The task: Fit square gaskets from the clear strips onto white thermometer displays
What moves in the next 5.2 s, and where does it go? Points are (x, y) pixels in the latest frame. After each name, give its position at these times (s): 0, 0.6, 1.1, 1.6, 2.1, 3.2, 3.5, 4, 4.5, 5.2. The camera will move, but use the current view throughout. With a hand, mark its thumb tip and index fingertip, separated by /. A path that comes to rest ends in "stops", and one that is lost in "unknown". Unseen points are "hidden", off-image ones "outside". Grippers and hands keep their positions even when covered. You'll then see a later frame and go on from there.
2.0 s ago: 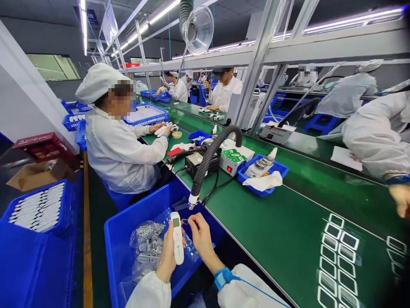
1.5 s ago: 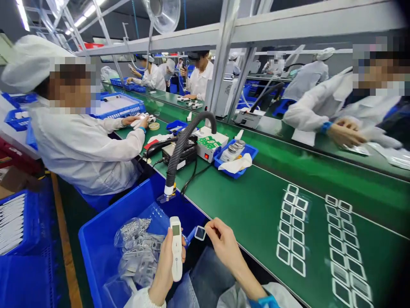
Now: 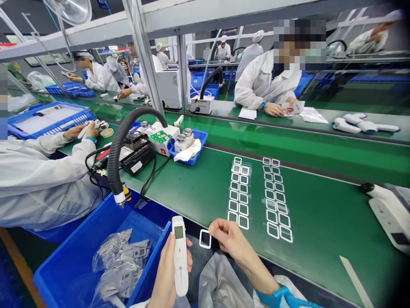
white infrared thermometer: (180, 256) (202, 254) (210, 253) (213, 192) (222, 161) (215, 168) (201, 206) (197, 262) (201, 268) (210, 274)
white square gasket: (205, 239) (303, 245) (291, 252) stops
white square gasket: (238, 160) (238, 160) (238, 160) (238, 160) (239, 161) (256, 236) (244, 268) (242, 273) (239, 276) (238, 263)
left hand: (175, 232)/(190, 242) (201, 232)/(207, 237) (210, 230)/(211, 229) (230, 186)/(220, 184) (231, 155)/(229, 157) (225, 165)/(221, 164) (216, 200)/(208, 197) (204, 241)/(205, 238) (200, 238)/(210, 240) (208, 243)/(220, 259)
right hand: (208, 227)/(212, 234) (309, 236)/(314, 249) (300, 243)/(303, 256) (290, 202)/(290, 211) (246, 157)/(247, 162) (265, 229)/(269, 242) (250, 258)/(256, 271) (249, 263)/(256, 275) (246, 265)/(252, 277) (244, 251)/(249, 266)

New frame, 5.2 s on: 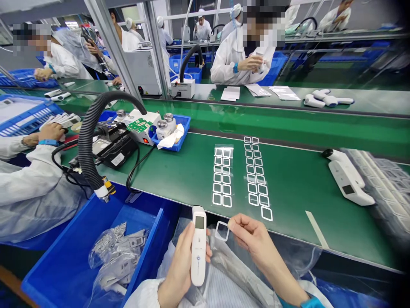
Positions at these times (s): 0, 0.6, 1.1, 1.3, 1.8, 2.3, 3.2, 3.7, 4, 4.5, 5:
white infrared thermometer: (199, 246) (208, 251) (208, 250) (209, 249) (208, 249) (206, 250) (228, 227) (237, 222) (238, 220) (240, 238) (230, 251)
white square gasket: (222, 231) (223, 215) (226, 214) (225, 215) (226, 213) (224, 203) (220, 184) (230, 185) (231, 187) (236, 187) (225, 196)
white wiping cloth: (171, 138) (171, 138) (171, 138) (171, 138) (171, 138) (171, 138) (173, 136) (169, 138) (153, 129) (167, 147) (225, 231)
left hand: (195, 220)/(208, 232) (203, 224)/(219, 235) (204, 222)/(218, 234) (205, 220)/(218, 233) (202, 221)/(218, 234) (202, 221)/(216, 233) (176, 148)/(176, 149) (155, 126)/(158, 132) (160, 115)/(159, 120) (173, 140)/(175, 142) (222, 238)/(232, 235)
right hand: (227, 220)/(232, 232) (229, 208)/(231, 218) (234, 207)/(235, 217) (231, 208)/(232, 218) (234, 207)/(235, 216) (233, 200)/(232, 207) (226, 180)/(226, 198) (233, 184)/(234, 201) (235, 184)/(235, 201) (239, 184)/(241, 200) (231, 190)/(234, 205)

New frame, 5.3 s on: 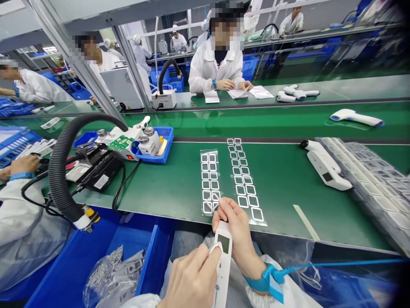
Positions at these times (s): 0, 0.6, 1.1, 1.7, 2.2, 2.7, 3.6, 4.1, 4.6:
white infrared thermometer: (222, 265) (219, 261) (209, 263) (204, 260) (194, 262) (182, 271) (212, 258) (193, 252) (178, 246)
white square gasket: (211, 205) (204, 206) (200, 206) (199, 207) (196, 208) (194, 206) (207, 205) (206, 196) (203, 214)
white wiping cloth: (216, 248) (213, 252) (195, 262) (206, 247) (184, 245) (166, 236) (149, 137) stops
left hand: (214, 259)/(222, 247) (213, 261)/(218, 268) (190, 266)/(200, 268) (213, 262)/(222, 265) (186, 235)/(192, 240) (163, 221)/(164, 222) (137, 148)/(136, 146) (199, 219)/(221, 231) (193, 215)/(211, 229)
right hand: (218, 197)/(224, 212) (210, 200)/(217, 217) (205, 201)/(212, 218) (204, 201)/(211, 218) (201, 202)/(208, 218) (199, 202)/(208, 219) (212, 197)/(220, 214) (214, 186)/(215, 195) (209, 204)/(211, 214)

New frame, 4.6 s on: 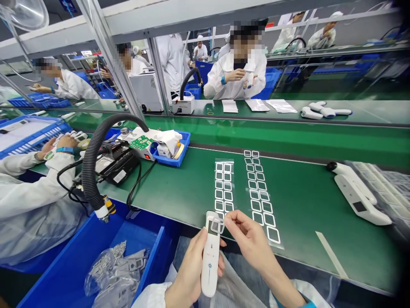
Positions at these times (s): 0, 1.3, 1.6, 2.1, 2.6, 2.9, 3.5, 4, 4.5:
white infrared thermometer: (211, 254) (226, 253) (249, 233) (279, 127) (239, 131) (212, 135) stops
white infrared thermometer: (360, 198) (360, 198) (360, 198) (360, 198) (360, 198) (360, 198) (360, 198) (360, 198) (344, 185)
white square gasket: (217, 225) (225, 239) (237, 241) hidden hidden hidden hidden hidden hidden
left hand: (207, 224)/(223, 242) (235, 248)/(230, 252) (238, 249)/(240, 244) (210, 155)/(204, 156) (210, 155)/(207, 159) (216, 156)/(215, 154) (216, 158)/(217, 160) (216, 158)/(216, 160) (212, 157)/(211, 156)
right hand: (225, 216)/(226, 226) (229, 225)/(223, 224) (244, 250)/(237, 231) (272, 143)/(275, 145) unknown

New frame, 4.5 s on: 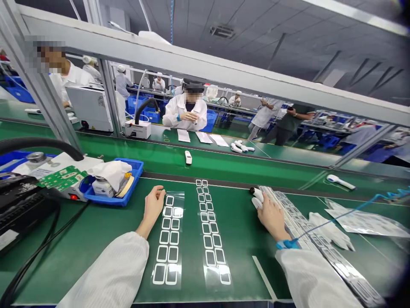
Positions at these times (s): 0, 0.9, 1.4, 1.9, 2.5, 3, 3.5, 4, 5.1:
white infrared thermometer: (259, 205) (141, 297) outside outside outside outside outside outside outside
white square gasket: hidden hidden outside outside outside outside outside outside (218, 277)
right hand: (261, 206)/(263, 193) outside outside outside outside outside outside outside (221, 263)/(226, 276)

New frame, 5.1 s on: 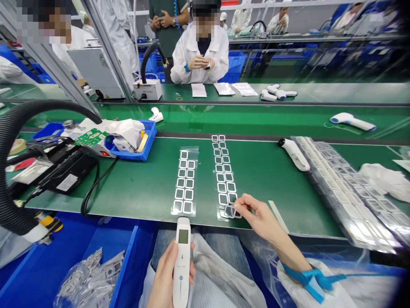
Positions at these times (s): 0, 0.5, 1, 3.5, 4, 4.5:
white infrared thermometer: (182, 261) (186, 256) (181, 249) hidden hidden (160, 183)
long clear strip of gaskets: (224, 173) (224, 173) (225, 175) (357, 172) (353, 173) (353, 169)
left hand: (179, 240)/(193, 245) (184, 236)/(195, 243) (178, 228)/(191, 233) unknown
right hand: (233, 202)/(238, 212) (231, 202)/(232, 212) (239, 203)/(236, 208) (368, 202)/(389, 186) (370, 200)/(373, 189) (375, 182)/(375, 177)

